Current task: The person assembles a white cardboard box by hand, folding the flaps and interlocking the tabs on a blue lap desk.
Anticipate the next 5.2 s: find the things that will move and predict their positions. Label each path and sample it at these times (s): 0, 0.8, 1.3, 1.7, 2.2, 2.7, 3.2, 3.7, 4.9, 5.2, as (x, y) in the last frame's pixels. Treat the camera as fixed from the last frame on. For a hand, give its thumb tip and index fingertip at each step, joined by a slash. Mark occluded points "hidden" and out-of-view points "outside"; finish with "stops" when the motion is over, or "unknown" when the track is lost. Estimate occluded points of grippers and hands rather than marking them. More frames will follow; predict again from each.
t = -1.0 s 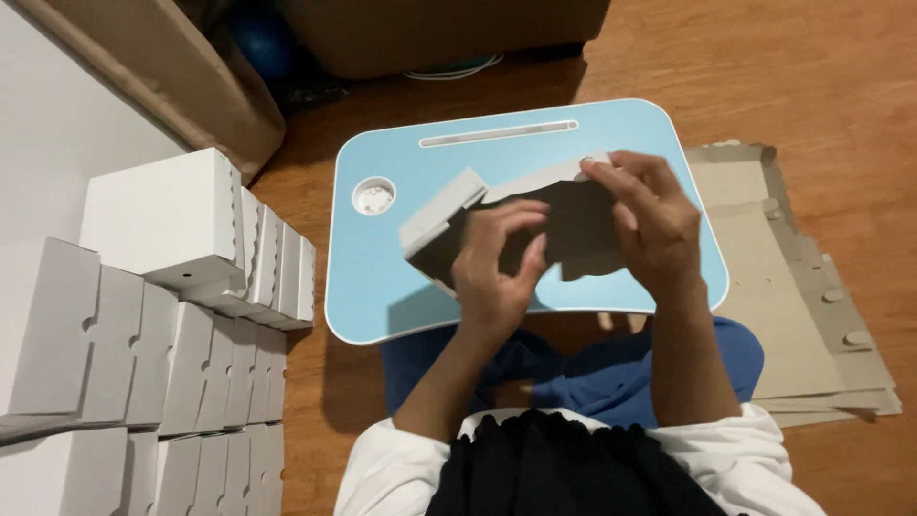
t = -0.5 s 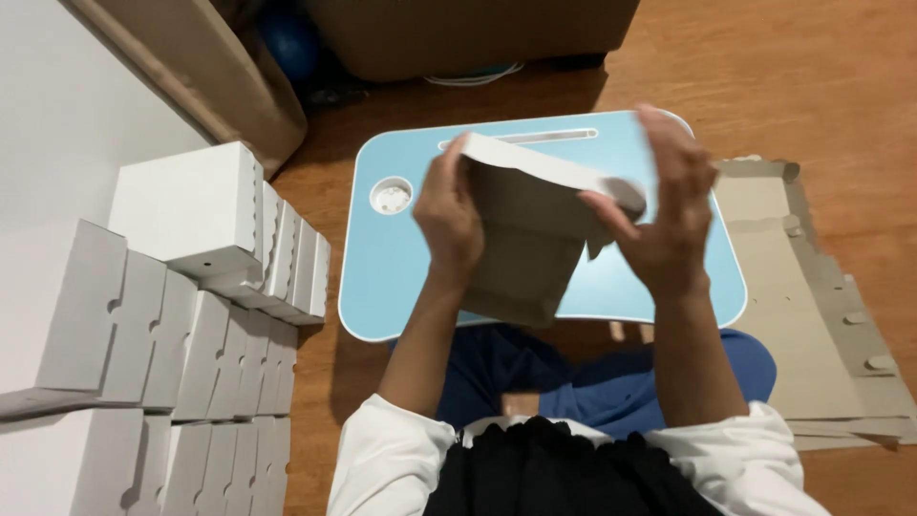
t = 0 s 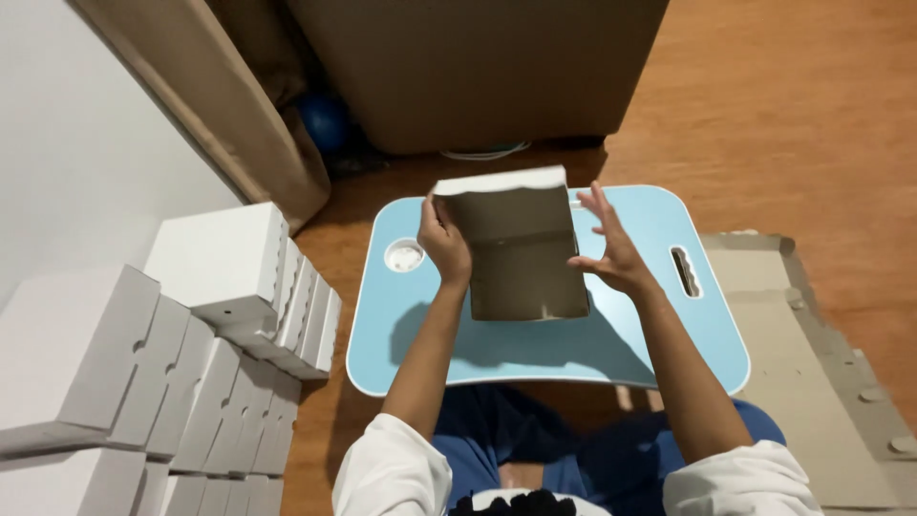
white cardboard box: (516, 247) (525, 270) (538, 276) (533, 275) (537, 280) (530, 273) (528, 271) (533, 272) (540, 268) (540, 263)
left hand: (434, 201)/(440, 187) (471, 252)/(470, 254) (482, 250)/(491, 238) (470, 257)/(489, 234) (476, 255)/(468, 239) (483, 268)/(470, 247) (475, 270)/(467, 253) (484, 265)/(475, 251) (492, 262)/(484, 247) (504, 277)/(483, 249)
right hand: (561, 264)/(595, 184) (574, 276)/(575, 220) (586, 245)/(575, 231) (588, 247)/(571, 232) (589, 253)/(573, 232) (577, 245)/(562, 227) (599, 236)/(586, 237) (585, 255)/(594, 250) (591, 265)/(599, 253) (596, 264)/(603, 256)

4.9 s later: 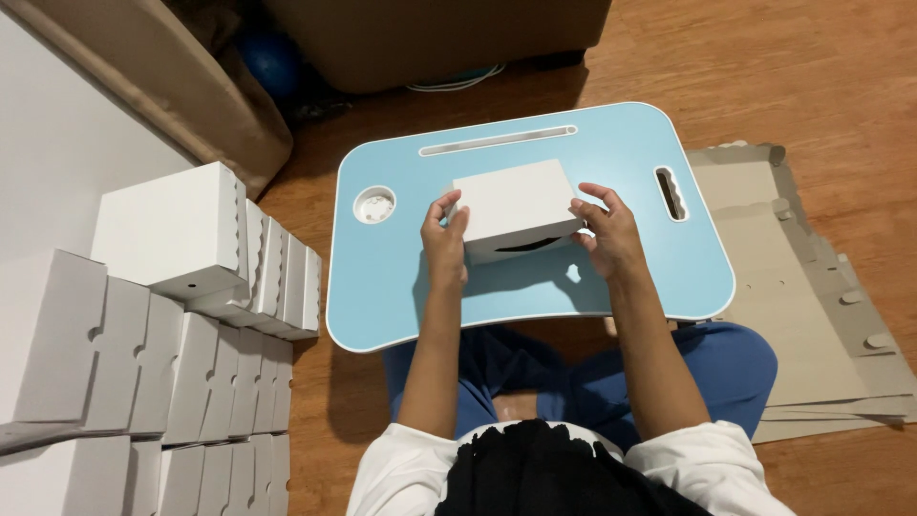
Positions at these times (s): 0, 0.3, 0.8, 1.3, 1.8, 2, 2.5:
white cardboard box: (517, 209) (517, 204) (523, 195) (522, 188) (521, 178) stops
left hand: (465, 208)/(455, 191) (479, 223)/(454, 194) (478, 214)/(459, 200) (476, 207)/(460, 197) (474, 200)/(459, 194) stops
right hand: (571, 201)/(580, 186) (577, 199)/(585, 189) (580, 193)/(587, 188) (577, 192)/(588, 185) (577, 190)/(580, 188) (577, 189)/(580, 190) (573, 182)/(596, 175)

